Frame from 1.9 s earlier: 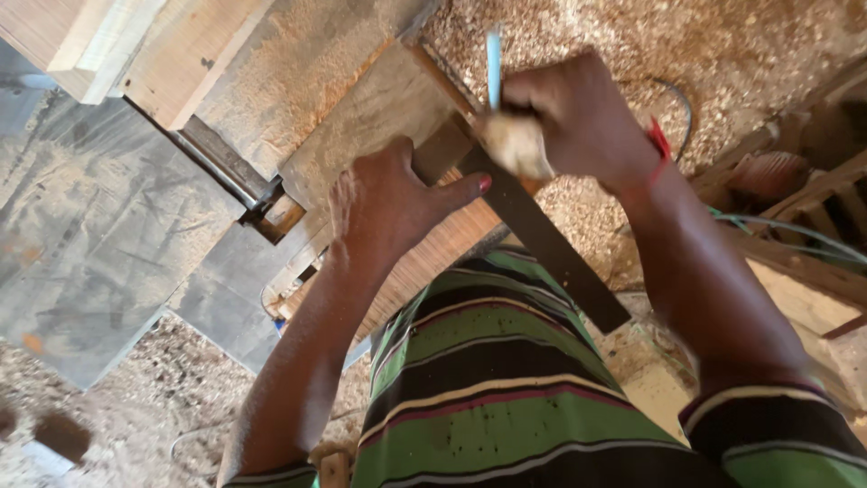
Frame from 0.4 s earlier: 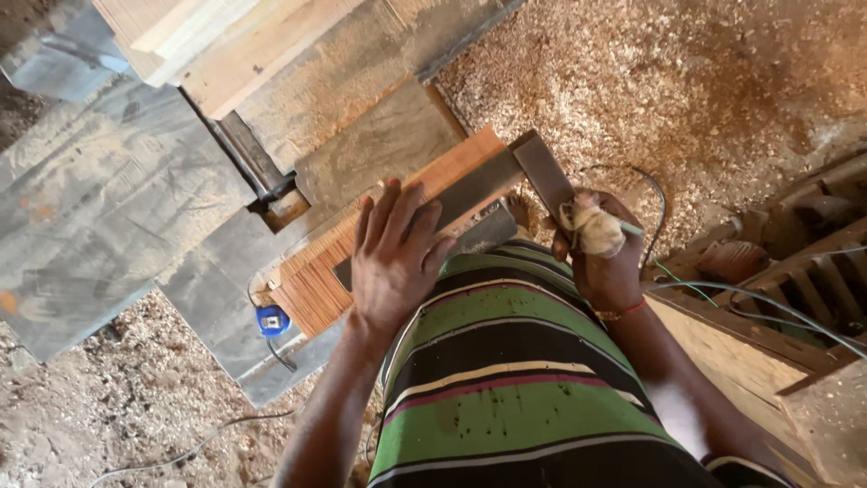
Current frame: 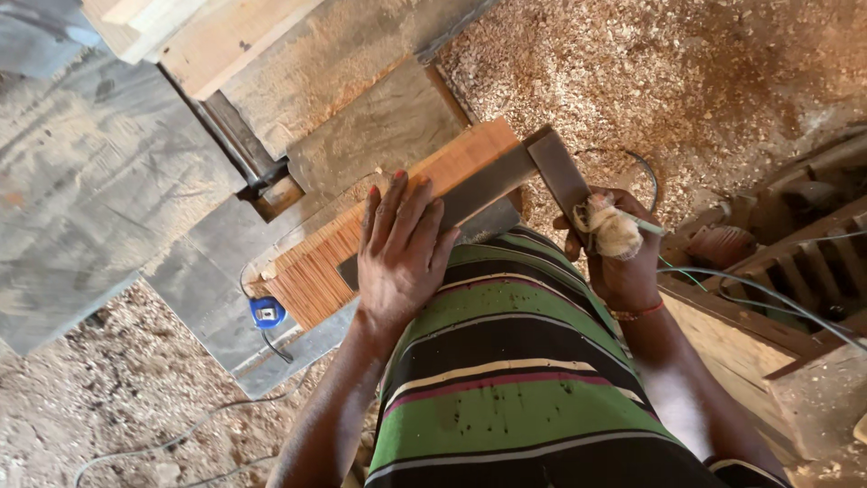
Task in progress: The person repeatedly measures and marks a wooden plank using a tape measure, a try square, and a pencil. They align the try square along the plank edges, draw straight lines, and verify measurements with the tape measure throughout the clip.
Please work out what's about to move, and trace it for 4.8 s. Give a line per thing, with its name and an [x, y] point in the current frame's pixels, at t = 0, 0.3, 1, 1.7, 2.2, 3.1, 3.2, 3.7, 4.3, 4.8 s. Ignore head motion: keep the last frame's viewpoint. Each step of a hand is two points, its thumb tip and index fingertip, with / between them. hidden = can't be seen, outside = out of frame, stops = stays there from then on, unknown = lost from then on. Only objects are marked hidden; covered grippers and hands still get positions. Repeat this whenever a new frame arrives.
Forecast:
dark metal try square: [467, 198] [474, 199] [466, 204] [492, 179] [477, 199] [460, 168] stops
light blue pencil: [639, 224] [644, 225] [556, 139] [463, 226] [626, 192] [608, 159] [608, 159] [567, 175] [471, 234] [599, 136]
left hand: [452, 233]/[434, 201] [457, 237]/[432, 201] [460, 235]/[437, 200] [455, 231]/[440, 204] [462, 236]/[437, 202] [443, 185]/[432, 165] [441, 181]/[432, 164] [438, 178]/[433, 168] [436, 175]/[431, 167] [434, 178]/[426, 165]
right hand: [602, 202]/[588, 196] [606, 206]/[591, 204] [526, 160]/[527, 151] [456, 218]/[458, 207] [587, 187]/[587, 169] [562, 160]/[567, 137] [563, 161]/[568, 138] [535, 190]/[540, 172] [468, 230]/[478, 212] [559, 136]/[556, 131]

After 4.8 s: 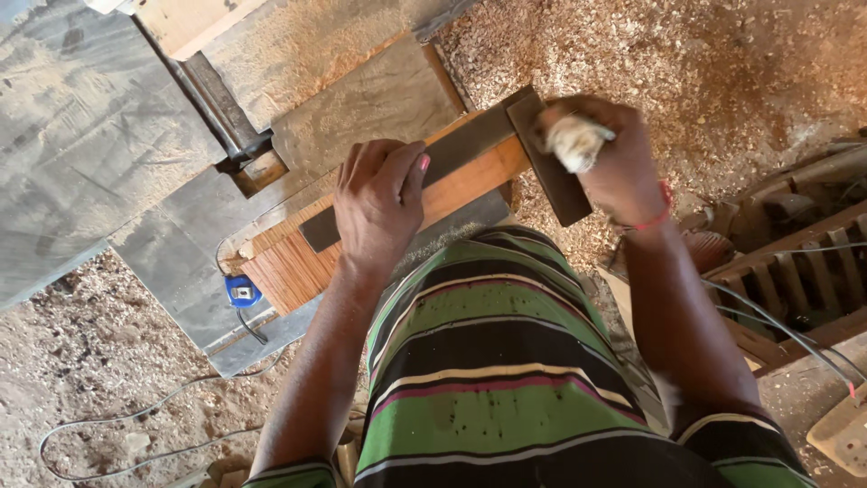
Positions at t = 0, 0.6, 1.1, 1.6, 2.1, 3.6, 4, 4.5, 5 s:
dark metal try square: [450, 152] [475, 161] [489, 136] [485, 120] [481, 122] [481, 164] [484, 158] [489, 163] [491, 162]
light blue pencil: [593, 129] [614, 241] [599, 219] [560, 131] [545, 120] [615, 185] [564, 174] [563, 168] [569, 135]
left hand: [423, 160]/[416, 146] [498, 178]/[393, 107] [519, 171]/[442, 90] [518, 169]/[445, 87] [521, 171]/[446, 89] [478, 135]/[434, 87] [487, 125]/[458, 65] [496, 127]/[471, 67] [499, 124]/[471, 67]
right hand: [553, 126]/[551, 121] [568, 231]/[560, 223] [575, 217]/[562, 204] [533, 164]/[529, 123] [521, 151]/[515, 113] [577, 179]/[578, 154] [524, 180]/[536, 145] [519, 171]/[531, 141] [518, 145]/[518, 138]

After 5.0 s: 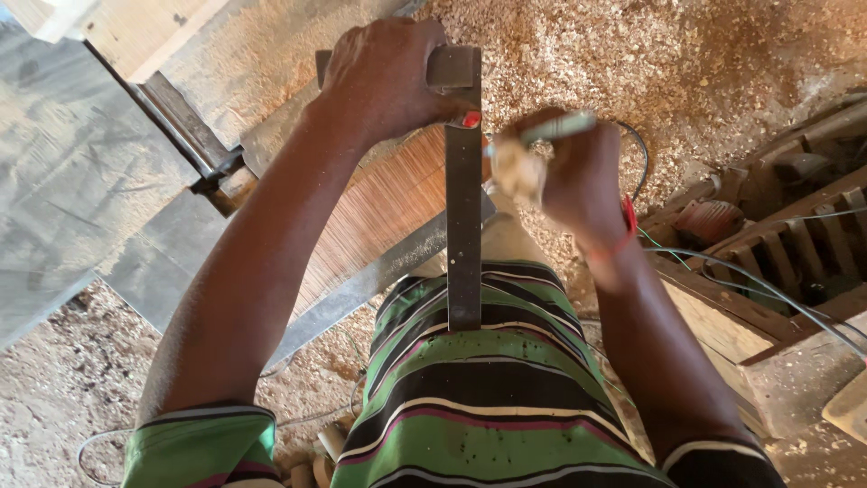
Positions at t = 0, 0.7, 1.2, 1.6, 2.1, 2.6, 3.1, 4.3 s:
dark metal try square: [463, 169] [299, 85] [295, 96] stops
light blue pencil: [545, 133] [777, 211] outside outside outside [643, 117] [421, 223] [685, 93]
pale wooden plank with dark knots: [156, 30] [156, 30] [156, 30] outside outside [318, 251] [276, 306] [353, 236]
left hand: [474, 123]/[439, 64] [253, 103]/[211, 120] [273, 119]/[263, 142] [137, 43]/[122, 46] [143, 195]/[140, 180] [277, 331]/[286, 308] [279, 338]/[243, 320] [354, 273]/[307, 209]
right hand: [491, 148]/[491, 140] [747, 178]/[737, 164] outside outside outside [650, 142]/[608, 89] [419, 268]/[379, 205] [710, 118]/[674, 64]

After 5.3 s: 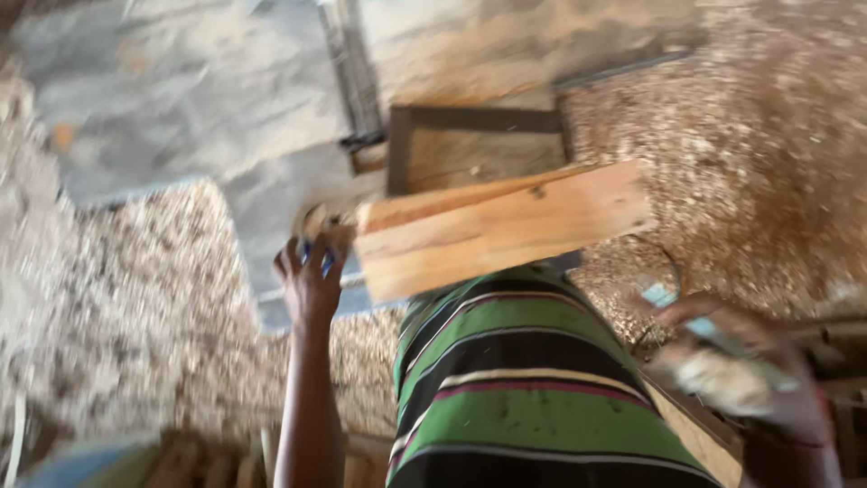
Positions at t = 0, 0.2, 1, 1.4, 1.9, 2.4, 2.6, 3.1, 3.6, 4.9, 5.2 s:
light blue pencil: [715, 335] [745, 267] [671, 232] [685, 188] [710, 230] [700, 220] [699, 223] [678, 228] [689, 240] [710, 194] [722, 244]
blue tape measure: [316, 255] [288, 250] [414, 279] [394, 267] [398, 268] [400, 269] [401, 269] [403, 269] [405, 269] [343, 275] [290, 258]
left hand: [340, 260]/[323, 233] [306, 246]/[288, 226] [430, 269]/[429, 248] [406, 250]/[395, 243] [406, 247]/[398, 239] [409, 247]/[400, 241] [409, 247]/[401, 241] [410, 247]/[402, 241] [413, 247]/[404, 241] [365, 248]/[360, 251] [305, 236]/[312, 240]
right hand: [697, 355]/[666, 324] [723, 268]/[674, 256] [620, 240]/[617, 226] [637, 192]/[642, 176] [655, 240]/[655, 220] [645, 222]/[647, 204] [641, 227]/[645, 207] [625, 235]/[626, 207] [630, 239]/[634, 221] [685, 201]/[683, 176] [716, 236]/[727, 212]

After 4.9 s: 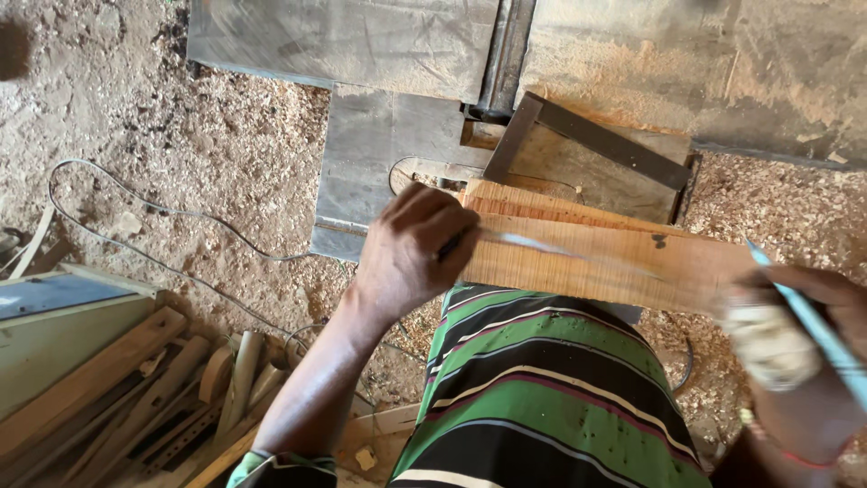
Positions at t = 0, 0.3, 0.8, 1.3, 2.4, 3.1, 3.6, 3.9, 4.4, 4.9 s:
dark metal try square: [593, 134] [593, 134] [593, 134] [585, 139] [725, 310] [753, 355] [755, 353] [753, 349] [753, 350] [731, 348]
light blue pencil: [809, 320] [799, 374] [781, 472] outside [634, 443] [774, 437] [785, 370] [755, 340] [716, 366] [719, 402]
blue tape measure: [450, 244] [373, 197] [399, 228] stops
left hand: [464, 224]/[459, 224] [386, 181]/[391, 188] [443, 159]/[435, 161] [517, 145]/[491, 127] [619, 226]/[610, 192] [664, 288]/[683, 214] [673, 296]/[692, 224] [673, 295]/[679, 230] [667, 293]/[663, 233] [654, 279]/[644, 227]
right hand: [778, 315]/[788, 290] [801, 365]/[825, 347] [820, 469]/[847, 464] outside [612, 401]/[625, 389] [747, 414]/[747, 387] [746, 353]/[769, 329] [719, 325]/[753, 310] [688, 350]/[695, 348] [694, 378]/[713, 369]

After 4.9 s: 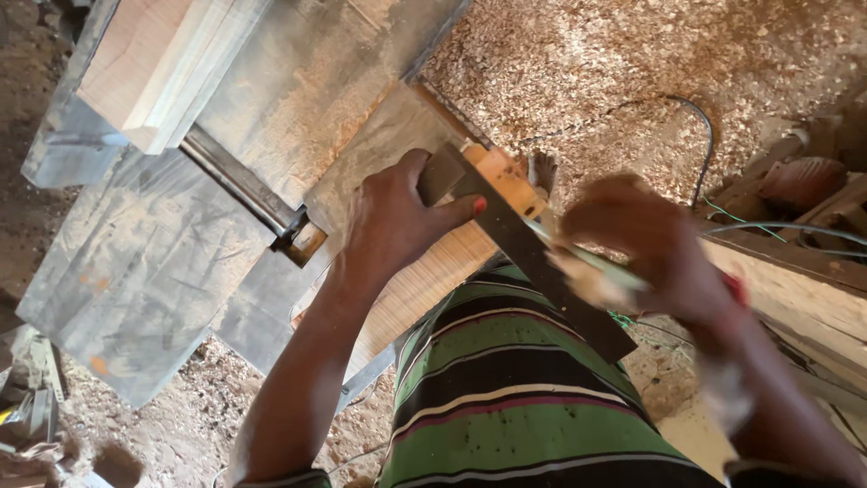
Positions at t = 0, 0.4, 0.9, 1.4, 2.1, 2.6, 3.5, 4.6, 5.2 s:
dark metal try square: [522, 244] [361, 29] [502, 171] [472, 197] [479, 209] [474, 213] [478, 201] [452, 181] [444, 187]
light blue pencil: [593, 260] [712, 205] [678, 182] [624, 174] [641, 176] [684, 133] [479, 246] [626, 135] [632, 134]
left hand: [476, 210]/[434, 180] [383, 98]/[345, 81] [540, 253]/[484, 169] [466, 220]/[424, 141] [470, 256]/[441, 232] [472, 259]/[446, 236] [464, 263]/[450, 243] [445, 215]/[414, 191] [447, 216]/[414, 191]
right hand: [559, 264]/[562, 241] [654, 283]/[688, 182] [630, 156]/[616, 157] [582, 173]/[577, 165] [592, 177]/[590, 158] [627, 142]/[616, 127] [477, 247]/[469, 231] [565, 146]/[566, 119] [567, 123]/[567, 117]

